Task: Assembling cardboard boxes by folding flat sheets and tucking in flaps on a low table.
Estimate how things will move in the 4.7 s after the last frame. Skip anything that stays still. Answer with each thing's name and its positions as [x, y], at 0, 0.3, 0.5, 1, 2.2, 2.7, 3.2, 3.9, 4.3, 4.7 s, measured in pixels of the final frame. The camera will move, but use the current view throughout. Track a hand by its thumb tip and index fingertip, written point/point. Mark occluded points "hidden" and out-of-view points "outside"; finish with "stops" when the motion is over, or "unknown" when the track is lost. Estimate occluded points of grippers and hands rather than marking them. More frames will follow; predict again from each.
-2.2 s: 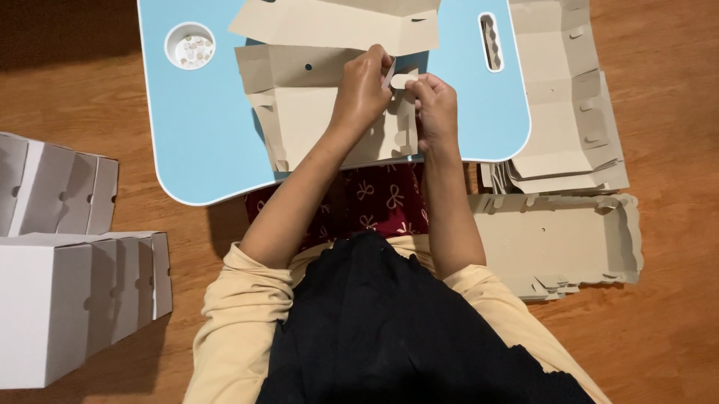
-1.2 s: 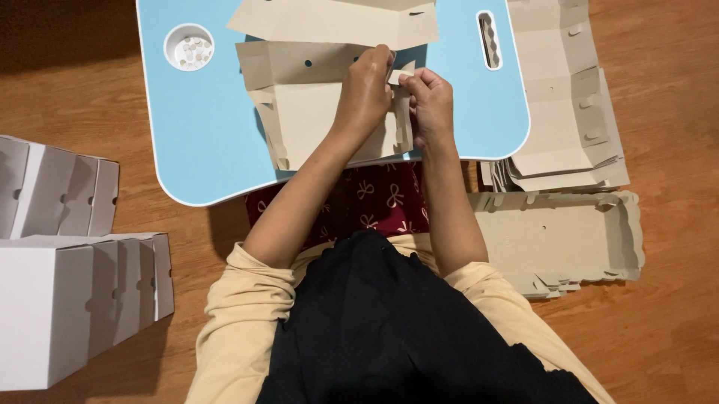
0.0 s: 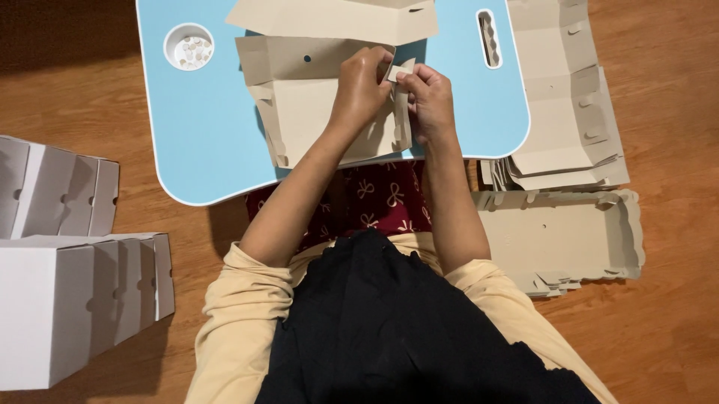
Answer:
white cardboard box with hinged lid: [326, 90] [328, 90] [324, 90] [328, 88] [346, 91] [359, 103] stops
left hand: [387, 78]/[392, 63] [389, 79]/[394, 77] [385, 83]/[394, 71] [377, 84]/[385, 38] [279, 113]/[273, 103] [296, 129]/[293, 114] [290, 135]/[297, 120] [303, 125]/[287, 108] stops
right hand: [398, 74]/[412, 88] [395, 72]/[403, 86] [408, 63]/[405, 73] [423, 68]/[418, 55] [305, 98]/[297, 102] [328, 126]/[311, 112] [333, 118]/[307, 110] stops

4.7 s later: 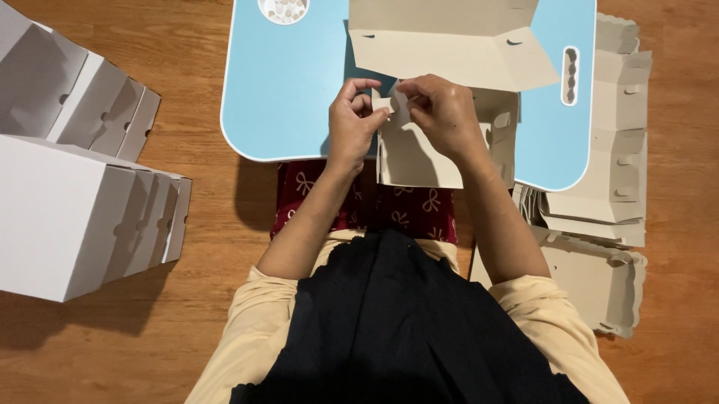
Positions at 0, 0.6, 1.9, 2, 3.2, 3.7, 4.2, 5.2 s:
white cardboard box with hinged lid: [447, 103] [447, 103] [451, 92] [451, 93] [445, 90] [448, 86] [434, 76] [441, 78]
left hand: [388, 110]/[381, 88] [388, 111]/[379, 87] [400, 106]/[388, 80] [401, 106]/[389, 80] [382, 95]/[375, 70] [387, 92]/[373, 72] [346, 57]/[336, 52] [378, 67]/[382, 8]
right hand: [416, 108]/[399, 89] [413, 107]/[399, 92] [411, 105]/[405, 92] [413, 105]/[406, 93] [393, 104]/[390, 92] [560, 83]/[538, 77] [551, 61]/[515, 55] [546, 60]/[584, 10]

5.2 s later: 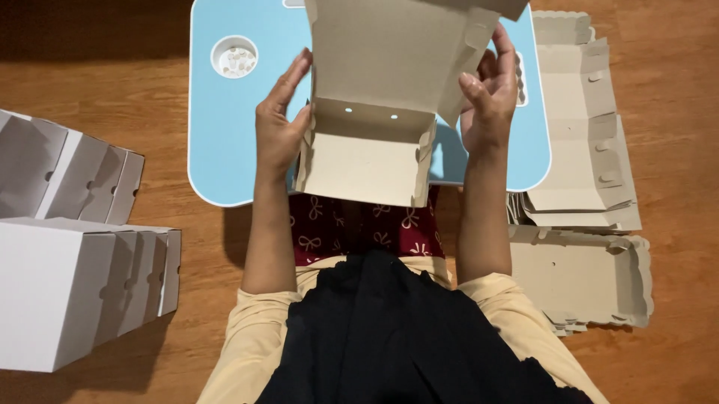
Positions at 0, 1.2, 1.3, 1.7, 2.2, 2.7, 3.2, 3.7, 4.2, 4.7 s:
white cardboard box with hinged lid: [376, 107] [364, 119] [360, 119] [340, 114] [329, 117] [326, 107] [329, 104] [344, 103] [343, 104] [334, 108]
left hand: [315, 106]/[303, 57] [307, 120]/[316, 90] [307, 121]/[317, 90] [372, 153]/[371, 119] [402, 170]/[403, 180] [362, 132]/[362, 146] [379, 130]/[365, 145] [386, 123]/[389, 108] [389, 118]/[386, 101] [394, 122]/[396, 104]
right hand: [463, 78]/[494, 25] [456, 72]/[472, 42] [461, 92]/[485, 23] [447, 143]/[431, 109] [439, 152]/[414, 150] [395, 130]/[405, 90] [417, 124]/[405, 108] [434, 115]/[430, 105] [412, 114]/[410, 107] [412, 119]/[418, 112]

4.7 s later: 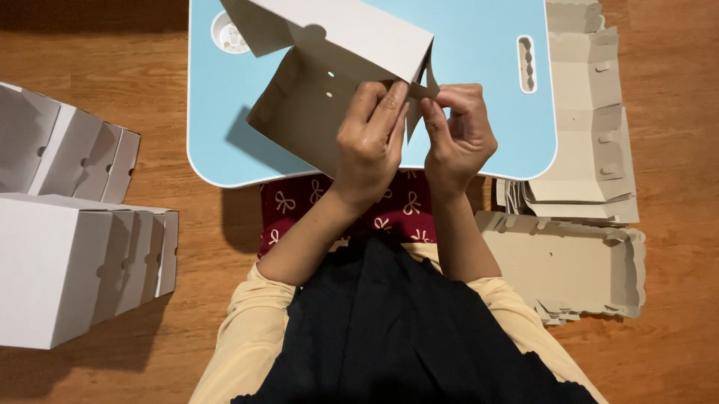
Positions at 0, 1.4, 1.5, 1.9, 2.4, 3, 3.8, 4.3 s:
white cardboard box with hinged lid: [343, 84] [423, 104] [425, 103] [432, 103] [445, 111] stops
left hand: [405, 100]/[408, 80] [346, 130]/[345, 133] [344, 130]/[344, 133] [358, 137]/[356, 135] [377, 138]/[380, 136] [388, 136]/[381, 146] [388, 141]/[381, 130] [368, 130]/[359, 98]
right hand: [424, 98]/[431, 91] [387, 146]/[394, 140] [401, 146]/[406, 139] [417, 154]/[423, 150] [405, 144]/[403, 147] [403, 145]/[407, 133] [410, 139]/[412, 136] [399, 150]/[396, 126]

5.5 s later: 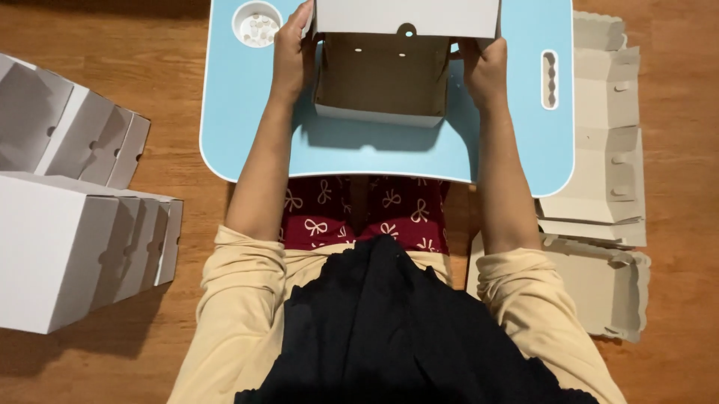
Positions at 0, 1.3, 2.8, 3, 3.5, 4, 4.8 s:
white cardboard box with hinged lid: [391, 50] [395, 67] [393, 61] [406, 59] [311, 124] [158, 157] [3, 268]
left hand: [317, 34]/outside [296, 27]/[294, 17] [367, 48]/[366, 13] [359, 48]/[356, 13] [249, 128]/[225, 96] [113, 212]/[54, 200] outside
right hand: [461, 29]/[448, 28] [487, 33]/[485, 18] [421, 48]/[428, 15] [448, 56]/[455, 24] [344, 147]/[372, 97] [194, 142]/[204, 132] outside

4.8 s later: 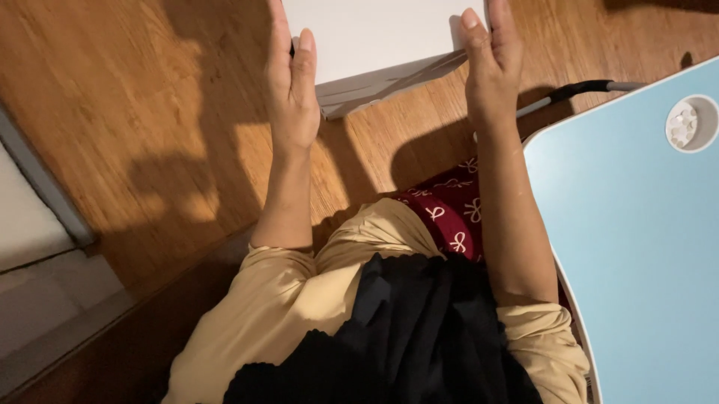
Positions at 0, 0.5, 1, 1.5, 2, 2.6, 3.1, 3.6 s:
white cardboard box with hinged lid: [384, 28] [391, 38] [365, 40] [280, 47] [264, 8] [367, 66] hidden hidden
stack of assembled white boxes: [376, 90] [376, 90] [367, 101] [314, 106] [300, 98] [351, 127] stops
left hand: [304, 38]/outside [227, 47]/[223, 19] [303, 103]/[311, 94] [241, 117]/[236, 108] [178, 93]/[150, 79] [406, 51]/[394, 22] [615, 274]/[641, 252] [685, 391]/[710, 377]
right hand: [470, 16]/outside [529, 31]/[516, 11] [426, 64]/[411, 69] [375, 66]/[363, 74] [375, 66]/[364, 67] [566, 128]/[573, 103] [619, 265]/[644, 262] unknown

